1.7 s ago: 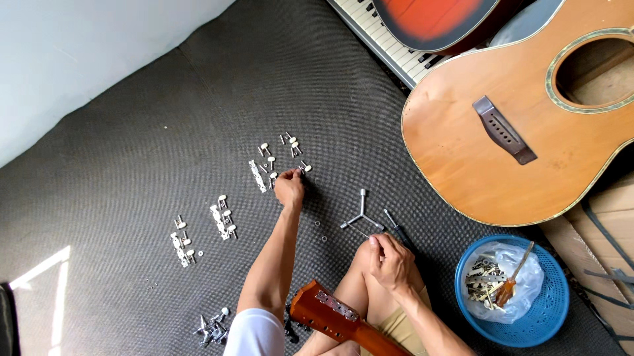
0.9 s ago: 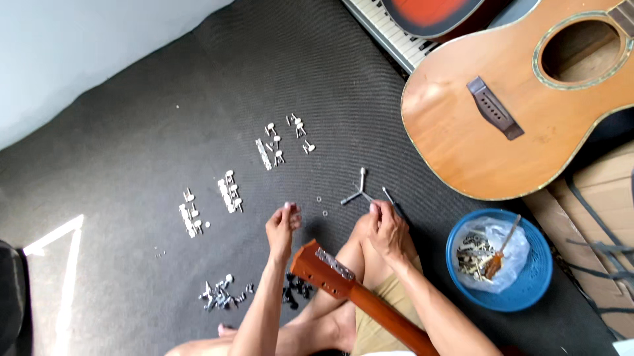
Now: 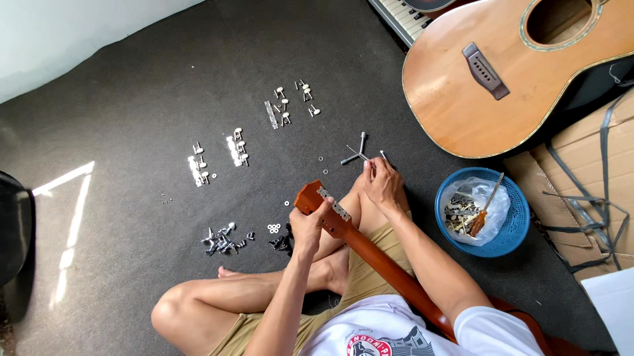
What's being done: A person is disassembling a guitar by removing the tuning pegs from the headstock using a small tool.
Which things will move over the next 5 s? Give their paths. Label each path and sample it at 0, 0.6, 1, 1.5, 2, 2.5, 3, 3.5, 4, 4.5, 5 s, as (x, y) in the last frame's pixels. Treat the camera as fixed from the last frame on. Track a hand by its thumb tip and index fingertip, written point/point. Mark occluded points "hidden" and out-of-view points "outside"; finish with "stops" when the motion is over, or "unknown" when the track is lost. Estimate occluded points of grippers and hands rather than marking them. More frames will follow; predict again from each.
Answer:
guitar with reddish-brown neck: (372, 255) (373, 254) (372, 254) (361, 248) (363, 252) (365, 252) (363, 251) (363, 254) (364, 254) (365, 253) (360, 255)
small red-handled screwdriver: (366, 159) (366, 159) (366, 160) (366, 159) (362, 177) (332, 201) (330, 200) (327, 201) (327, 200) (320, 204) (327, 207)
left hand: (334, 199)/(324, 203) (332, 196)/(325, 201) (332, 201)/(328, 205) (311, 190)/(310, 197) (315, 194)/(310, 195) (316, 196)/(309, 196) (316, 196)/(309, 196) (317, 198)/(310, 198) (316, 199)/(310, 200) (317, 198)/(311, 198) (311, 203)/(311, 190)
right hand: (366, 164)/(369, 165) (366, 165)/(369, 167) (367, 164)/(370, 166) (368, 164)/(369, 164) (367, 176)/(359, 173) (330, 201)/(326, 199) (329, 202)/(326, 200) (324, 202)/(326, 199) (328, 198)/(324, 197) (320, 208)/(317, 203) (326, 202)/(325, 200)

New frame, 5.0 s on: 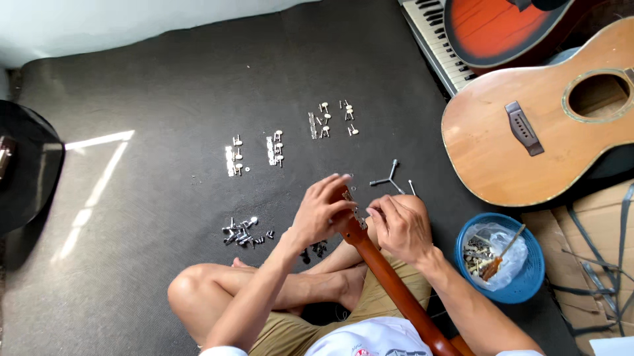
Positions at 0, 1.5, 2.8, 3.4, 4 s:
guitar with reddish-brown neck: (383, 273) (356, 243) (352, 237) (354, 238) (355, 241)
right hand: (370, 213)/(370, 211) (373, 211)/(369, 206) (369, 215)/(367, 199) (368, 213)/(373, 200) (372, 213)/(374, 207)

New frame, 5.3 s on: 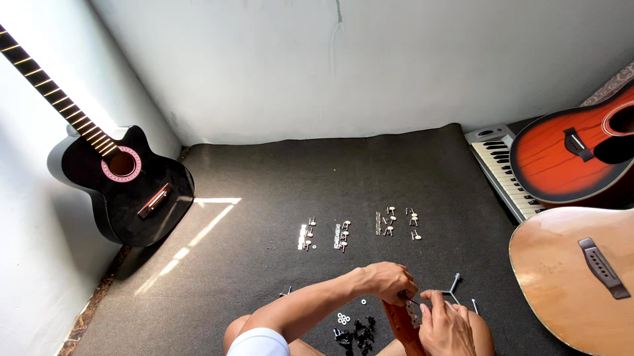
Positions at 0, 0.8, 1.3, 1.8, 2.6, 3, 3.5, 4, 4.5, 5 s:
guitar with reddish-brown neck: (406, 334) (405, 332) (402, 324) (399, 319) (406, 338) (415, 355) outside outside stops

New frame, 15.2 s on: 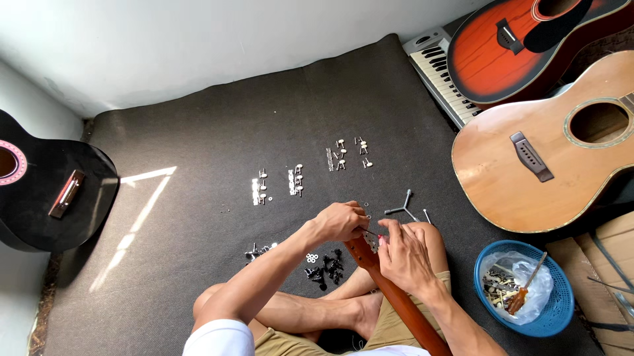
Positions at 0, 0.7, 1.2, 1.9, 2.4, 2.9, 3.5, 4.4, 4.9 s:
right hand: (383, 241)/(378, 226) (376, 233)/(382, 222) (378, 234)/(381, 226) (380, 233)/(390, 233) (382, 239)/(384, 235) (383, 238)/(383, 228) (388, 234)/(383, 224) (382, 231)/(381, 222) (377, 233)/(378, 222)

